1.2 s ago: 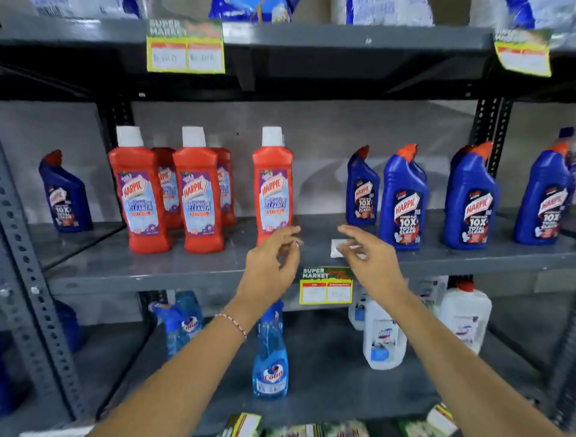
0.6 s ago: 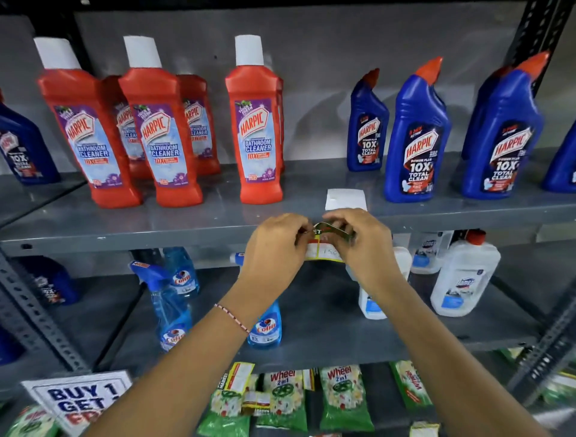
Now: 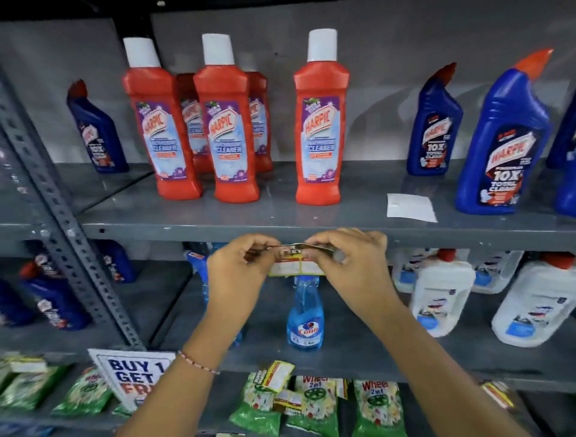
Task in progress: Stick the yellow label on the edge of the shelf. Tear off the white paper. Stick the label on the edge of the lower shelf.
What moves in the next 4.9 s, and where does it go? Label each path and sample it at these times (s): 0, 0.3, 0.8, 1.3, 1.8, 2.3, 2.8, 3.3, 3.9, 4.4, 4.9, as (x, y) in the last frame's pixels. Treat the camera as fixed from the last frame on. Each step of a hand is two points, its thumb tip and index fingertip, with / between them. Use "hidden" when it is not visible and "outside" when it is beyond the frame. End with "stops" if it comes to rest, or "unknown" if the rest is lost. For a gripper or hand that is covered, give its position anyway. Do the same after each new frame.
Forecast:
yellow supermarket price label (300/150): (295, 261) (234, 250) (237, 255) stops
yellow price label with white paper backing: (411, 207) (411, 207) (411, 207) (405, 206) (423, 229) (558, 269) (545, 257) (520, 250) (520, 250) hidden hidden
yellow supermarket price label (100/90): (498, 394) (498, 394) (498, 394) (498, 394) (498, 394) (498, 394) (498, 394) (498, 394) (495, 395) (486, 394) (480, 395)
left hand: (278, 251)/(280, 245) (216, 236)/(216, 231) (215, 241)/(215, 213) (395, 264)/(380, 219) (374, 264)/(380, 221) (561, 251)/(537, 242) (563, 241)/(559, 238) (511, 349)/(508, 321) (490, 386)/(495, 388) (478, 393)/(485, 394) (479, 383)/(478, 398)
right hand: (307, 250)/(307, 242) (245, 237)/(247, 238) (290, 230)/(287, 217) (400, 211)/(402, 184) (421, 254)/(416, 211) (570, 262)/(572, 258) outside outside (512, 400)/(511, 396) (518, 393)/(521, 386) (525, 387)/(537, 394)

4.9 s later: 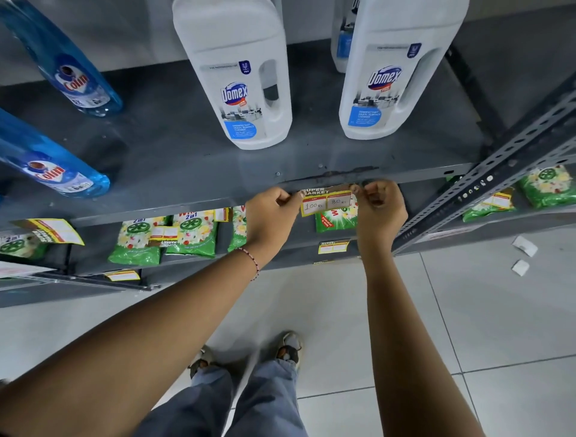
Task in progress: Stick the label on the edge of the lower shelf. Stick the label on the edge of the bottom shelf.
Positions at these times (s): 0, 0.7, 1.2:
yellow supermarket price label (100/90): (326, 200) (355, 201) (355, 201)
yellow supermarket price label: (54, 231) (54, 231) (47, 242)
left hand: (299, 193)/(295, 209) (81, 244)/(87, 247) (36, 244)/(30, 244)
right hand: (356, 187)/(365, 191) (124, 225)/(113, 220) (32, 225)/(27, 225)

